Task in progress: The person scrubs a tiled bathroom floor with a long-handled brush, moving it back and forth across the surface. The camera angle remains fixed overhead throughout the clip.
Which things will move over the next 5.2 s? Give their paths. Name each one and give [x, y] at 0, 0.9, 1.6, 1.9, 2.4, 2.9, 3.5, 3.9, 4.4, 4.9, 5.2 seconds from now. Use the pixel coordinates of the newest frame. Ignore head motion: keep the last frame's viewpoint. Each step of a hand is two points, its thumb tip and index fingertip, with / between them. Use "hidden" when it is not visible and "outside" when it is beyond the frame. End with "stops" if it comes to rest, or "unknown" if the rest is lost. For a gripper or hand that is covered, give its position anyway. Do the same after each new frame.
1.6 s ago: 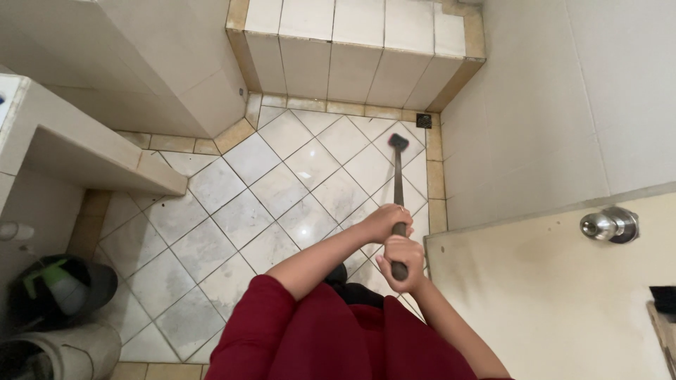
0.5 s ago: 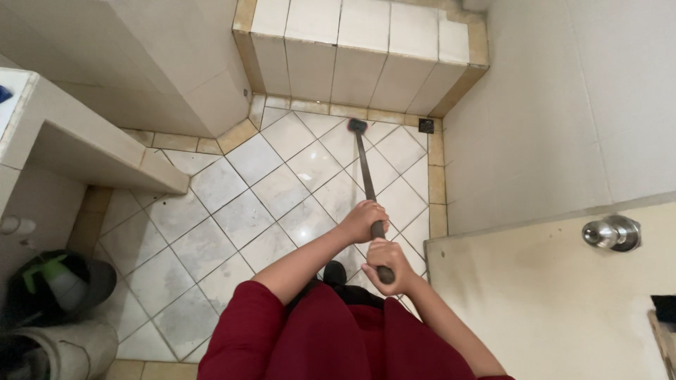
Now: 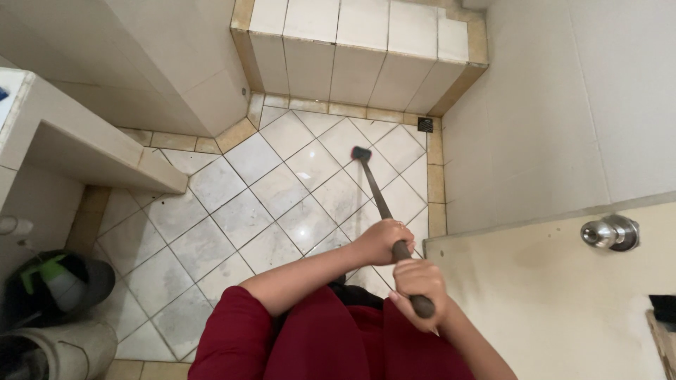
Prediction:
long-handled scrub brush: [382, 206] [391, 221] [389, 183] [396, 192] [395, 182] [394, 205] [391, 187] [407, 200] [414, 199] [414, 206] [413, 208]
left hand: [414, 249]/[400, 254] [432, 270]/[410, 271] [406, 226]/[396, 222] [418, 231]/[407, 231] [406, 226]/[400, 218] [423, 245]/[410, 250] [400, 233]/[398, 224] [417, 241]/[419, 238] [412, 238]/[421, 238] [418, 247]/[426, 245] [419, 249]/[424, 250]
right hand: [388, 291]/[412, 305] [411, 329]/[440, 334] [375, 248]/[389, 261] [392, 259]/[411, 279] [371, 244]/[386, 256] [396, 293]/[419, 299] [370, 254]/[385, 261] [399, 266]/[416, 281] [395, 262]/[409, 275] [403, 275]/[423, 293] [398, 278]/[418, 295]

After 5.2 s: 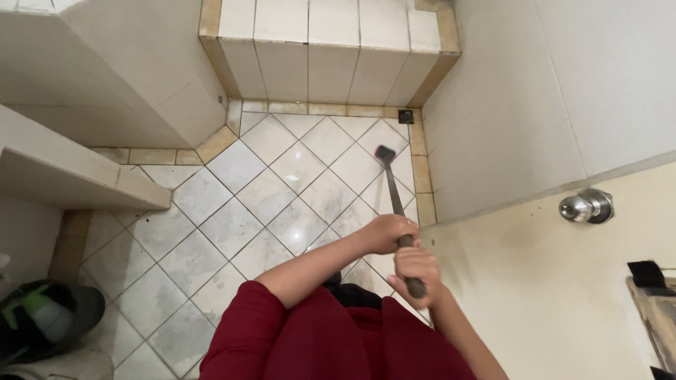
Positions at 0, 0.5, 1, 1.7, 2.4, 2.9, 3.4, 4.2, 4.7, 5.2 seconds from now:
long-handled scrub brush: [396, 203] [396, 191] [404, 197] [383, 194] [380, 183] [390, 186] [393, 186] [397, 185] [404, 200] [396, 188]
left hand: [407, 243]/[412, 243] [404, 233]/[400, 227] [411, 237]/[417, 236] [395, 237]/[399, 234] [386, 229]/[388, 221] [399, 226]/[399, 222] [393, 225]/[402, 219] [396, 227]/[403, 219] [421, 244]/[416, 242] [401, 232]/[394, 225]
right hand: [386, 275]/[407, 289] [371, 255]/[388, 265] [395, 266]/[412, 281] [378, 265]/[396, 277] [364, 251]/[377, 259] [375, 247]/[390, 259] [377, 248]/[393, 260] [373, 245]/[387, 255] [398, 262]/[414, 281] [360, 252]/[379, 258]

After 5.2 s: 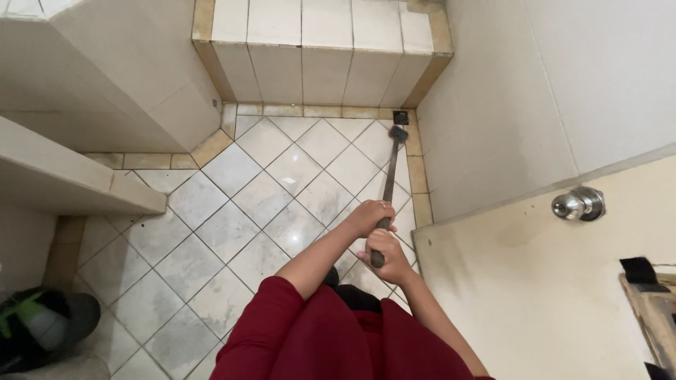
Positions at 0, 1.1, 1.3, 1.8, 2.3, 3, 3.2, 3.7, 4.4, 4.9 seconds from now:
long-handled scrub brush: [389, 187] [363, 187] [361, 195] [353, 192] [343, 198] [320, 187] [325, 197] [326, 211] [306, 221] [297, 191]
left hand: [396, 230]/[389, 223] [386, 223]/[378, 223] [400, 235]/[390, 236] [387, 229]/[383, 230] [390, 228]/[379, 236] [357, 214]/[348, 221] [367, 226]/[358, 231] [366, 247]/[365, 254] [358, 259]/[344, 264] [331, 222]/[323, 228]
right hand: [354, 252]/[373, 257] [358, 261]/[375, 268] [379, 279]/[400, 288] [373, 267]/[391, 277] [375, 276]/[398, 286] [336, 258]/[355, 266] [346, 272]/[368, 281] [352, 298]/[375, 300] [340, 337]/[365, 317] [304, 272]/[323, 270]

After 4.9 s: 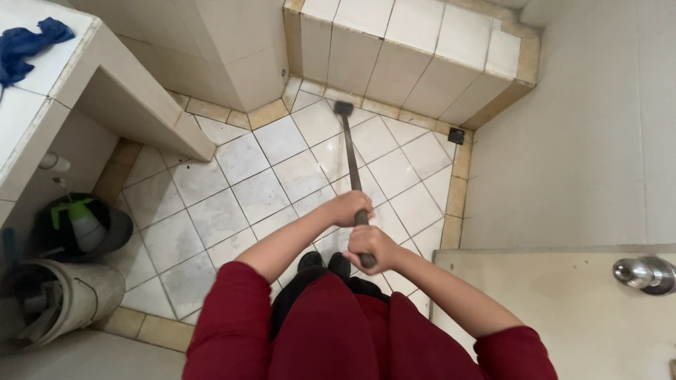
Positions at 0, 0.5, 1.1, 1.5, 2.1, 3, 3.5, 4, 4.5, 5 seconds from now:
long-handled scrub brush: [354, 175] [362, 196] [361, 188] [361, 180] [368, 206] [371, 210] [366, 196] [368, 185] [370, 206] [361, 167]
left hand: [373, 216]/[364, 219] [392, 245]/[382, 247] [389, 232]/[374, 237] [388, 221]/[373, 226] [396, 254]/[394, 258] [400, 258]/[403, 261] [387, 241]/[386, 246] [388, 229]/[382, 232] [404, 255]/[396, 256] [381, 208]/[371, 209]
right hand: [343, 253]/[360, 257] [366, 294]/[387, 297] [357, 276]/[377, 282] [355, 264]/[376, 269] [374, 305]/[399, 307] [386, 314]/[411, 317] [367, 285]/[388, 293] [369, 268]/[386, 273] [401, 329]/[408, 313] [354, 241]/[370, 247]

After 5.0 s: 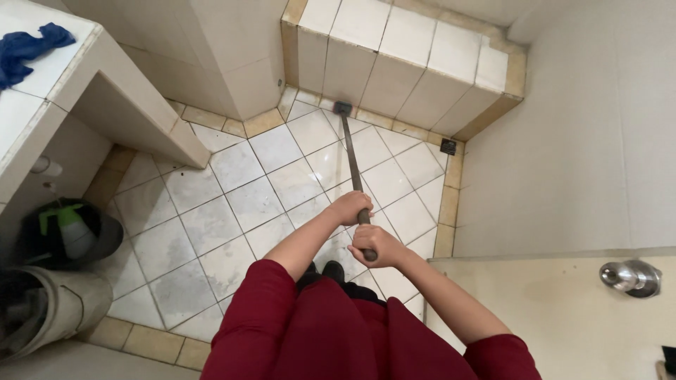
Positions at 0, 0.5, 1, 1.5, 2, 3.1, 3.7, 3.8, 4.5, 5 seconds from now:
long-handled scrub brush: [355, 174] [358, 201] [353, 185] [353, 196] [340, 196] [311, 189] [311, 210] [310, 207] [304, 208] [286, 199]
left hand: [375, 215]/[365, 216] [389, 246]/[381, 250] [368, 229]/[368, 229] [389, 241]/[382, 241] [375, 233]/[371, 241] [352, 223]/[345, 226] [368, 242]/[362, 250] [360, 242]/[358, 244] [355, 241]/[361, 246] [337, 225]/[330, 231]
right hand: [348, 246]/[364, 252] [371, 291]/[391, 299] [352, 261]/[368, 267] [375, 283]/[397, 290] [368, 279]/[388, 286] [338, 267]/[360, 272] [363, 302]/[394, 300] [356, 290]/[383, 293] [358, 289]/[382, 288] [330, 268]/[353, 271]

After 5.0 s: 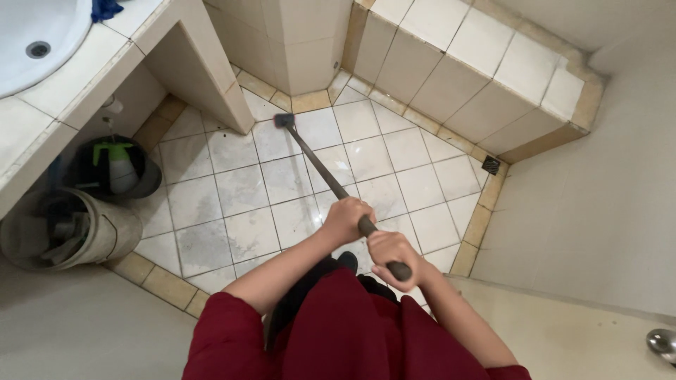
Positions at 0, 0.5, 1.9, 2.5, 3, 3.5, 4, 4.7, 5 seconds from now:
long-handled scrub brush: [334, 186] [335, 201] [386, 197] [396, 213] [377, 190] [370, 209] [339, 184] [352, 208] [339, 190]
left hand: [374, 221]/[366, 226] [380, 241]/[373, 243] [420, 237]/[411, 243] [433, 268]/[425, 266] [404, 237]/[397, 235] [407, 261]/[406, 265] [371, 221]/[370, 230] [403, 246]/[391, 251] [385, 225]/[376, 229]
right hand: [370, 265]/[390, 273] [385, 293]/[410, 297] [433, 285]/[449, 299] [441, 317]/[464, 331] [399, 277]/[414, 286] [424, 318]/[444, 323] [368, 266]/[382, 273] [408, 309]/[432, 313] [381, 273]/[398, 281]

